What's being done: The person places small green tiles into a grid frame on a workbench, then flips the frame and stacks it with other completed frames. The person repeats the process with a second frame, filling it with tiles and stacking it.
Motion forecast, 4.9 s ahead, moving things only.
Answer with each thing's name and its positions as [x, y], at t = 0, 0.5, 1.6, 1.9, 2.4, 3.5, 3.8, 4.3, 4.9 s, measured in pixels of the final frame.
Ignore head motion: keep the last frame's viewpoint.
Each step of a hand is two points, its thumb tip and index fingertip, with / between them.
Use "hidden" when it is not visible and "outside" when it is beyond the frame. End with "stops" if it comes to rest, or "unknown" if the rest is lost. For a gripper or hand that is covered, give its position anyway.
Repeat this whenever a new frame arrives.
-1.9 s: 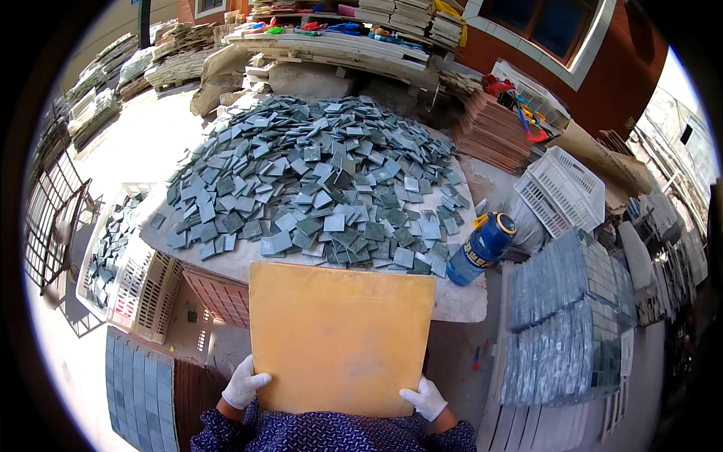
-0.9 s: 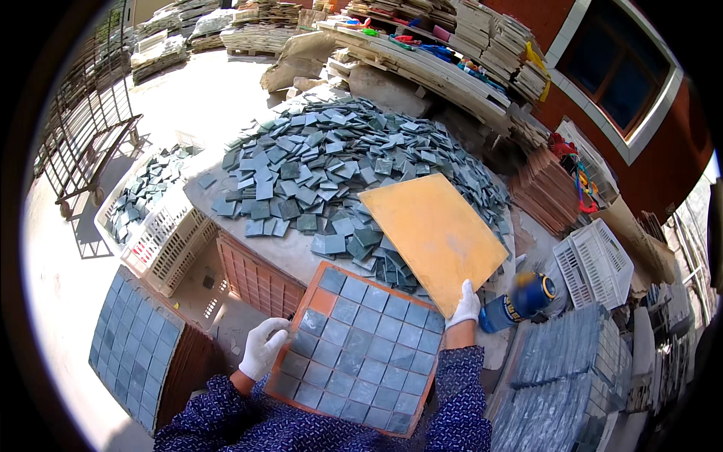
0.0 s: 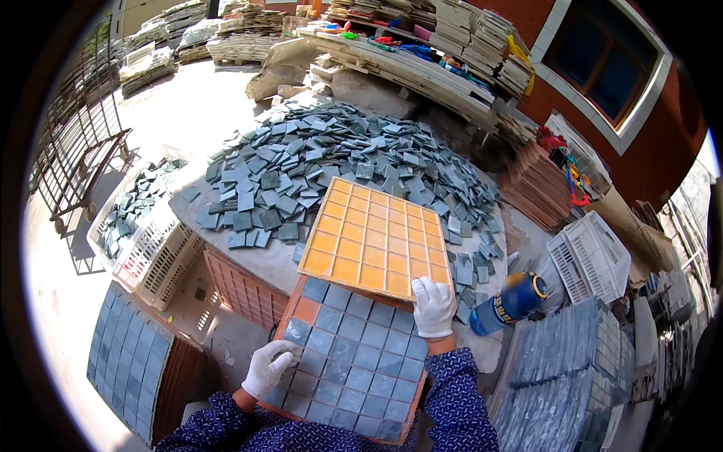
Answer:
yellow grid frame: [376, 241] [474, 171] [439, 216] stops
small green tile: hidden hidden [412, 263] [320, 307] [305, 328] hidden hidden hidden hidden
left hand: [289, 354]/[296, 348] [291, 355]/[297, 350] [277, 353]/[280, 347] [277, 353]/[281, 345] [271, 353]/[277, 347] [333, 332]/[333, 293] [340, 316]/[336, 280] [332, 323]/[331, 287] [331, 333]/[332, 297]
right hand: [420, 291]/[418, 281] [494, 246]/[501, 246] [403, 279]/[419, 262] [324, 321]/[331, 294] [314, 331]/[314, 319] [372, 297]/[378, 286] [342, 325]/[358, 294] [361, 329]/[393, 302] [365, 324]/[395, 297]

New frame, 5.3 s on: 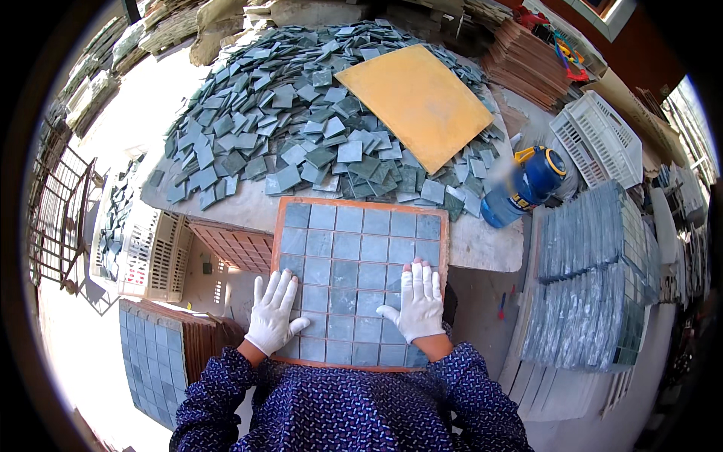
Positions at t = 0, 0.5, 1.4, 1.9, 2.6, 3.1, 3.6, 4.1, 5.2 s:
orange grid frame filled with tiles: [358, 286] [358, 286] [358, 286] [358, 286] [358, 283] [359, 281] [351, 286] [233, 305] [171, 359]
small green tile: [294, 241] [294, 241] [294, 241] [294, 241] [298, 241] [299, 238] [269, 259] [176, 329] hidden
left hand: [311, 325]/[293, 281] [359, 331]/[351, 285] [318, 337]/[303, 301] [351, 364]/[350, 321] [272, 311]/[247, 281] [277, 287]/[287, 286] [263, 312]/[286, 304] [201, 379]/[208, 357] [163, 413]/[184, 424]
right hand: [381, 308]/[411, 266] [387, 324]/[397, 291] [333, 362]/[323, 327] [422, 358]/[446, 324] [433, 339]/[452, 317] [431, 327]/[439, 323] [441, 320]/[448, 319] [357, 258]/[354, 231] [397, 288]/[399, 278]

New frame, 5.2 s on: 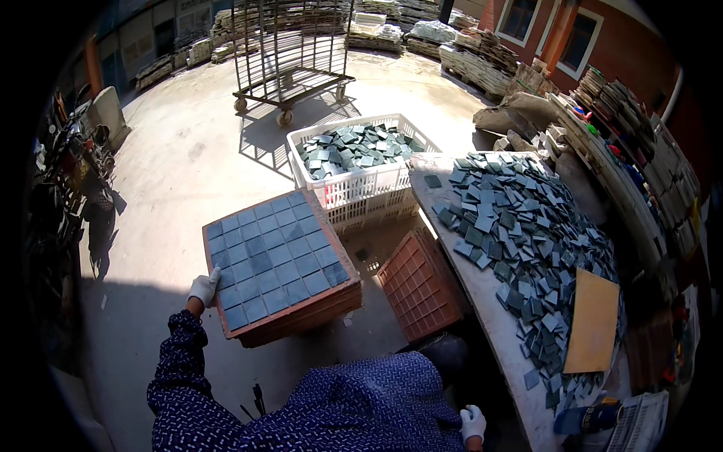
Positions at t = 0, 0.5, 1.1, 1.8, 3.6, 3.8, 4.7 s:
yellow grid frame: [592, 322] [592, 322] [592, 322] [592, 322] [597, 316] [609, 316] [475, 388]
left hand: [214, 268]/[212, 291] [301, 246]/[297, 229] [350, 295]/[352, 275] [213, 286]/[209, 282] unknown
right hand: [462, 411]/[467, 407] [454, 414]/[461, 409] [448, 410]/[455, 406] [447, 409]/[453, 405] [598, 343]/[594, 339] [610, 335]/[610, 332] [438, 443]/[445, 432]

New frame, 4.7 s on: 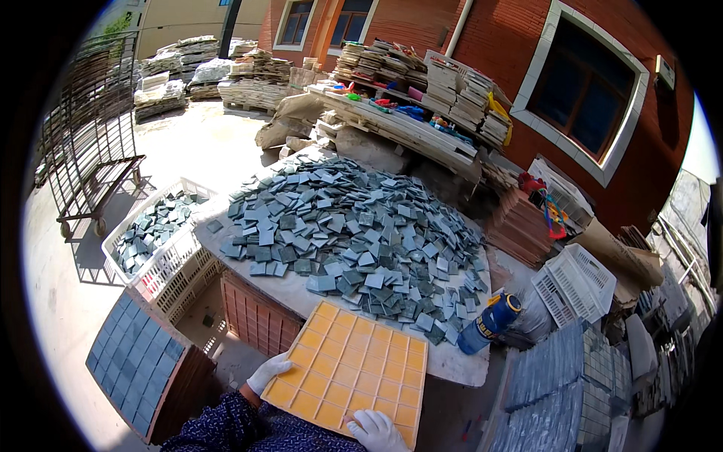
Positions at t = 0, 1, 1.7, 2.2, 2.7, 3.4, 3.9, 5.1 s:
bunch of small green tiles: hidden [351, 276] [351, 276] [372, 285] [366, 298] [351, 349] [351, 349] [355, 354]
left hand: [292, 365]/[306, 354] [275, 229]/[263, 219] [319, 222]/[309, 209] [375, 260]/[372, 246] [363, 269]/[364, 266] [338, 272]/[330, 247] [350, 243]/[343, 235] [361, 329]/[365, 312]
right hand: [359, 435]/[354, 423] [410, 288]/[424, 272] [404, 278]/[422, 263] [380, 272]/[387, 257] [382, 272]/[376, 267] [379, 310]/[392, 283] [372, 277]/[383, 253] [369, 332]/[372, 315]

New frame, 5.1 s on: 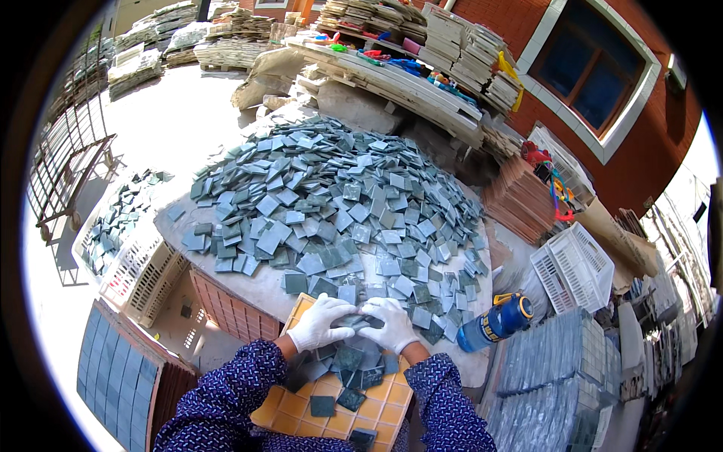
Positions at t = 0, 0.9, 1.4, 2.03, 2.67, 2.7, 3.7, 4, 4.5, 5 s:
bunch of small green tiles: [345, 356] [342, 359] [345, 348] [352, 343] [351, 341] [352, 341] [347, 335] [339, 337] stops
small dark green tile: hidden hidden hidden hidden hidden hidden [369, 418] [401, 394] [403, 391] [385, 393]
small dark green tile: hidden hidden hidden hidden hidden hidden hidden hidden [361, 395] [334, 395]
left hand: [351, 332]/[354, 310] [291, 369]/[275, 330] [352, 323]/[361, 298] [331, 392]/[330, 357] [318, 360]/[333, 335] [321, 368]/[334, 344] [320, 370]/[320, 360] [303, 391]/[307, 375] [358, 389]/[364, 396] [324, 396]/[323, 380]
right hand: [359, 331]/[362, 311] [397, 407]/[425, 389] [348, 354]/[355, 327] [414, 344]/[410, 330] [394, 356]/[411, 335] [396, 359]/[412, 339] [367, 433]/[379, 411] [386, 408]/[397, 392] [395, 402]/[402, 388] [389, 403]/[409, 380]

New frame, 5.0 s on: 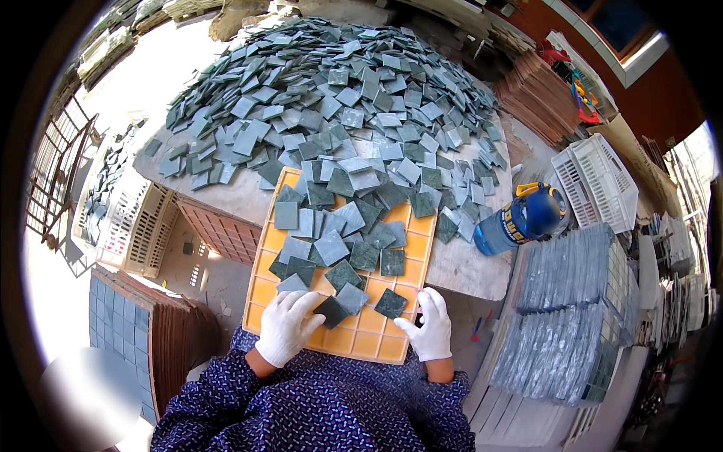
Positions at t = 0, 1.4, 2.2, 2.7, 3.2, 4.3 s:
small dark green tile: [330, 312] hidden hidden [275, 304] [271, 307] [272, 310]
left hand: [319, 313]/[316, 294] [199, 174]/[185, 146] [294, 166]/[296, 151] [266, 306]/[272, 289] [274, 324]/[266, 290] [278, 327]/[271, 297]
right hand: [398, 319]/[420, 291] [311, 228]/[308, 196] [380, 233]/[397, 198] [398, 282]/[398, 261] [418, 223]/[431, 198] [365, 238]/[366, 210]

